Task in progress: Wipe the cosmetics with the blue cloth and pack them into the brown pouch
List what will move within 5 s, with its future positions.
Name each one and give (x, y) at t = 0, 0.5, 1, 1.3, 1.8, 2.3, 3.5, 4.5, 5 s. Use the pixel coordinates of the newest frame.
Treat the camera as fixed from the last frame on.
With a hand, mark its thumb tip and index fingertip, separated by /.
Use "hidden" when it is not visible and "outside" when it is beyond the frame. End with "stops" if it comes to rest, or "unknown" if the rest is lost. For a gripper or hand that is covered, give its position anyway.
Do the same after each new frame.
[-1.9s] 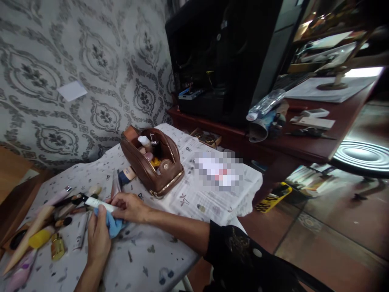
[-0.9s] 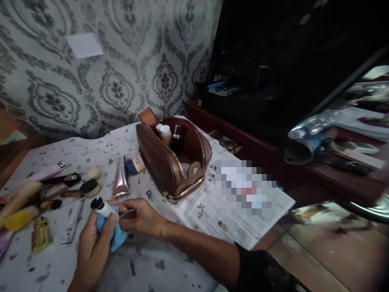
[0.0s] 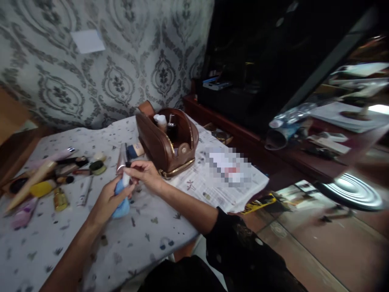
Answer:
blue cloth: (121, 204) (120, 203) (110, 198) (109, 197) (110, 197) (120, 197) (158, 139) stops
white tube with black cap: (126, 178) (132, 169) (132, 179) (132, 181) (132, 184) (131, 171) (177, 120) (169, 131) (169, 133)
left hand: (135, 186)/(132, 185) (129, 182)/(128, 193) (107, 174)/(114, 166) (110, 174)/(114, 175) (110, 174)/(115, 176) (126, 181)/(122, 168) (157, 149)/(168, 138) stops
right hand: (123, 169)/(131, 173) (124, 169)/(123, 167) (116, 186)/(124, 183) (116, 190)/(127, 185) (115, 188)/(126, 190) (118, 182)/(126, 176) (174, 106)/(175, 103) (169, 119)/(167, 119) (169, 124)/(166, 123)

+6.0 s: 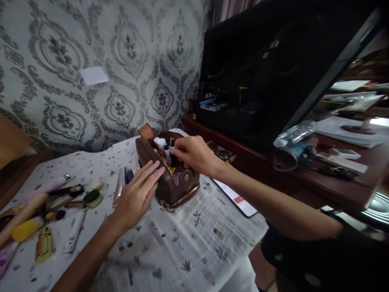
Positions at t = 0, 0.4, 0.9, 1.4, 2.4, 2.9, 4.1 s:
blue cloth: (154, 170) (153, 174) (154, 173) (153, 175) (146, 204) hidden (63, 218)
left hand: (155, 184)/(166, 167) (153, 186)/(165, 170) (154, 185)/(165, 169) (154, 186)/(165, 168) (145, 210)/(157, 198) (99, 208)/(107, 201) (70, 200)/(64, 196)
right hand: (171, 151)/(174, 158) (189, 185)/(188, 191) (176, 167)/(176, 169) (170, 172)/(170, 171) unknown

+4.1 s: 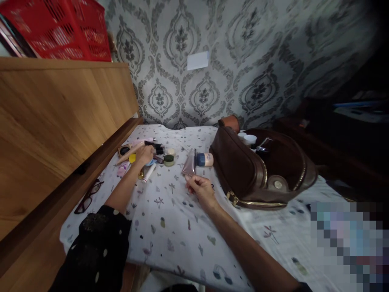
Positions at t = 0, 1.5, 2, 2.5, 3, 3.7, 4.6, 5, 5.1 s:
blue cloth: (150, 163) hidden hidden (123, 156) (158, 170) (187, 190) (172, 181) (174, 181) (176, 182)
black and gold square compact: (124, 150) hidden hidden hidden (168, 168) (185, 185) (172, 178) (174, 176) (176, 176)
right hand: (186, 176)/(191, 188) (182, 188)/(190, 196) (183, 180)/(190, 194) (182, 181)/(188, 195) (188, 180)/(181, 175) (182, 190)/(182, 181) (182, 190)/(180, 172) (183, 189)/(181, 170) (184, 188)/(183, 170)

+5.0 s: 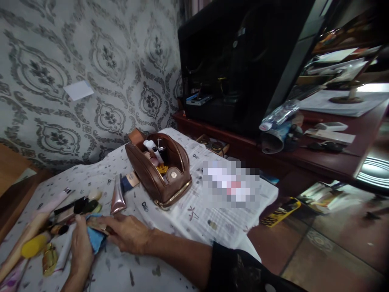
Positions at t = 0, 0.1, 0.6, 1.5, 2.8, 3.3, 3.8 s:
blue cloth: (96, 237) (99, 236) (105, 231) (93, 239) (99, 231) (93, 244) (86, 243)
black and gold square compact: (99, 226) (102, 224) (111, 214) (107, 224) (111, 218) (106, 222) (105, 226)
left hand: (80, 213)/(94, 219) (87, 214)/(98, 219) (118, 234)/(105, 210) (92, 235)/(98, 221) (109, 238)/(102, 214) (96, 233)/(99, 224) (87, 233)/(94, 229)
right hand: (106, 240)/(94, 221) (107, 239)/(96, 218) (111, 221)/(110, 206) (107, 223)/(108, 212) (108, 217)/(113, 206) (105, 220)/(117, 208) (101, 247)/(106, 203)

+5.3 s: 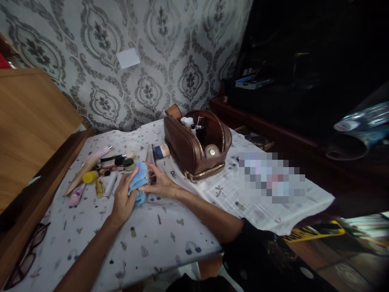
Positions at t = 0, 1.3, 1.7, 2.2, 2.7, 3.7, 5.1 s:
blue cloth: (139, 180) (136, 179) (140, 179) (135, 184) (143, 188) (140, 186) (136, 182)
left hand: (136, 184)/(138, 169) (133, 180)/(135, 170) (135, 184)/(140, 175) (133, 181)/(129, 177) (137, 186)/(146, 184) (139, 183)/(140, 180) (135, 179)/(132, 171)
right hand: (138, 192)/(141, 164) (143, 174)/(139, 174) (148, 166)/(145, 175) (141, 179)/(136, 178) (145, 169)/(143, 178) (152, 160)/(148, 164) (152, 168)/(146, 172)

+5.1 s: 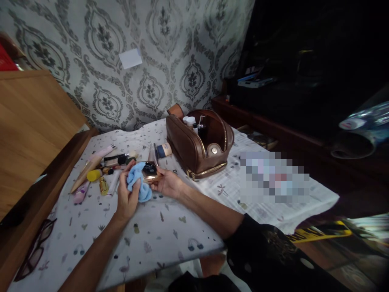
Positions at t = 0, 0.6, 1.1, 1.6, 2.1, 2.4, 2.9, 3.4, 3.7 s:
blue cloth: (139, 180) (127, 176) (137, 183) (145, 184) (146, 159) (155, 142) (183, 124) (197, 143) (193, 146)
black and gold square compact: (150, 172) (143, 181) (143, 180) (152, 166) (157, 150) (168, 134) (205, 114) (213, 119) (207, 122)
left hand: (138, 177)/(135, 169) (130, 171)/(126, 172) (133, 171)/(136, 169) (140, 185)/(147, 182) (156, 166)/(149, 161) (164, 144)/(159, 137) (191, 113)/(188, 112) (197, 149)/(207, 140) (190, 155)/(205, 146)
right hand: (155, 166)/(149, 170) (136, 195)/(143, 167) (146, 184)/(140, 172) (152, 163)/(151, 163) (156, 153)/(161, 147) (176, 137)/(179, 128) (214, 106)/(215, 103) (215, 124)/(204, 117) (212, 133)/(198, 126)

